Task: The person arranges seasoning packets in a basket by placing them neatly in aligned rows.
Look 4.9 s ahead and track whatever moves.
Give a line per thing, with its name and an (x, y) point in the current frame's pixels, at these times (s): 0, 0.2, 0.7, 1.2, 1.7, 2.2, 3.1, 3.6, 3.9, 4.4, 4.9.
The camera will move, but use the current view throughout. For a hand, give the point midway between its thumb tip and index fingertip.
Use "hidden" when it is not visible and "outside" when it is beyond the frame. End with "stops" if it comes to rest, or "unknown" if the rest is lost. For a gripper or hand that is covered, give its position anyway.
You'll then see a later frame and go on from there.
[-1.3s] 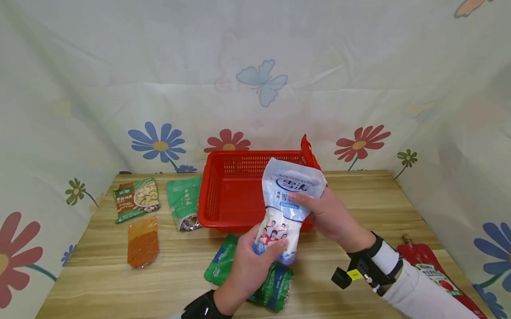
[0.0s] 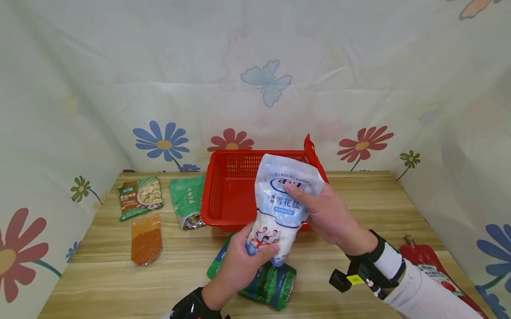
white and blue salt pouch: (281, 208) (279, 208) (270, 189) (272, 172) (274, 178) (279, 182) (283, 186) (281, 190) (280, 190) (282, 187) (282, 185)
left hand: (280, 229) (278, 228) (265, 212) (254, 224) (252, 225) stops
right hand: (288, 181) (285, 181) (275, 164) (273, 154) (277, 161) (283, 168) (290, 179) (287, 193) (287, 193) (290, 183) (288, 181)

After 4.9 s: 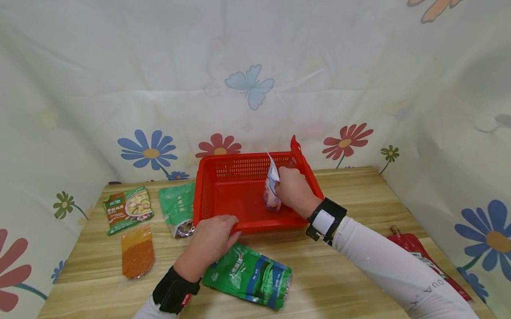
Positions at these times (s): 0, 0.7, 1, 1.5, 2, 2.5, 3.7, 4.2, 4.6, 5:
left hand: (244, 228) (244, 229) (243, 228) (241, 229) (241, 229) (242, 228) (240, 255) (225, 248) (229, 255) (233, 254)
right hand: (277, 182) (279, 184) (279, 185) (281, 187) (290, 193) (284, 214) (288, 223) stops

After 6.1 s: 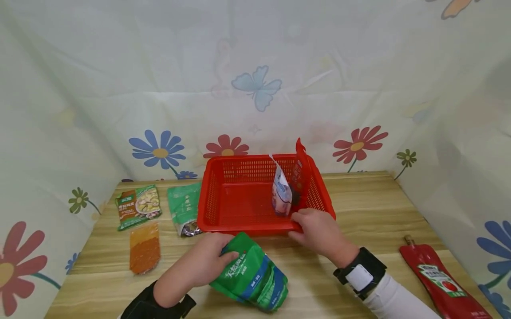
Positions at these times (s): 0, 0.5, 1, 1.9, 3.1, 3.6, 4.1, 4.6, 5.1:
dark green salt pouch with blue stripe: (251, 273) (254, 273) (255, 259) (257, 255) (261, 218) (260, 216) (256, 214) (252, 219) (251, 210)
left hand: (247, 251) (255, 253) (256, 250) (258, 237) (271, 229) (279, 227) (267, 222) (259, 222) (256, 212)
right hand: (290, 227) (270, 236) (255, 260) (252, 260) (262, 239) unknown

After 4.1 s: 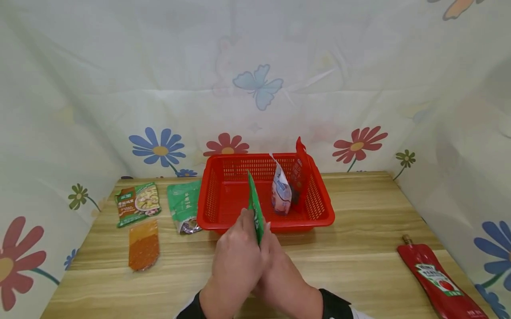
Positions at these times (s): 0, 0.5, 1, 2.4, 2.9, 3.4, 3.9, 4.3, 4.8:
dark green salt pouch with blue stripe: (256, 212) (252, 217) (252, 209) (259, 186) (265, 184) stops
left hand: (267, 220) (259, 220) (256, 210) (268, 178) (273, 177) (274, 178) (278, 182) (278, 186) (281, 189)
right hand: (250, 247) (257, 239) (295, 225) stops

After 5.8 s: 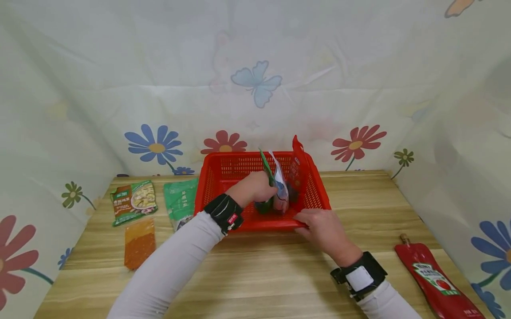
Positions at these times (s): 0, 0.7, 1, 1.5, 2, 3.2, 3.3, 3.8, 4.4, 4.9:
left hand: (278, 191) (274, 208) (269, 213) (258, 222) (245, 225) (186, 203) (187, 207) (193, 212) (193, 209) (187, 202)

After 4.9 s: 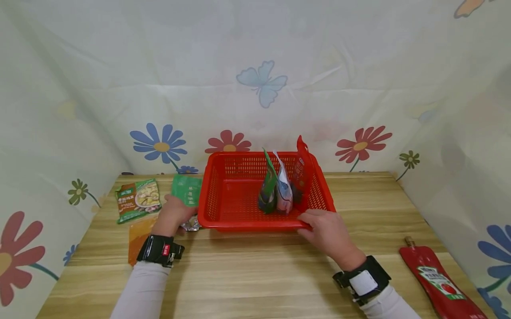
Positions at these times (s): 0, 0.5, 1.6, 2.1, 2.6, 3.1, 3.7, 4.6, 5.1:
light green salt pouch: (186, 200) (183, 196) (168, 185) (176, 181) (224, 203) (267, 231) (271, 234) (280, 222) (277, 218)
left hand: (191, 201) (184, 199) (176, 189) (187, 188) (230, 208) (267, 231) (271, 232) (254, 221) (282, 217)
right hand: (298, 224) (298, 224) (298, 224) (296, 224) (281, 227) (268, 228) (266, 230) (274, 217) (270, 218)

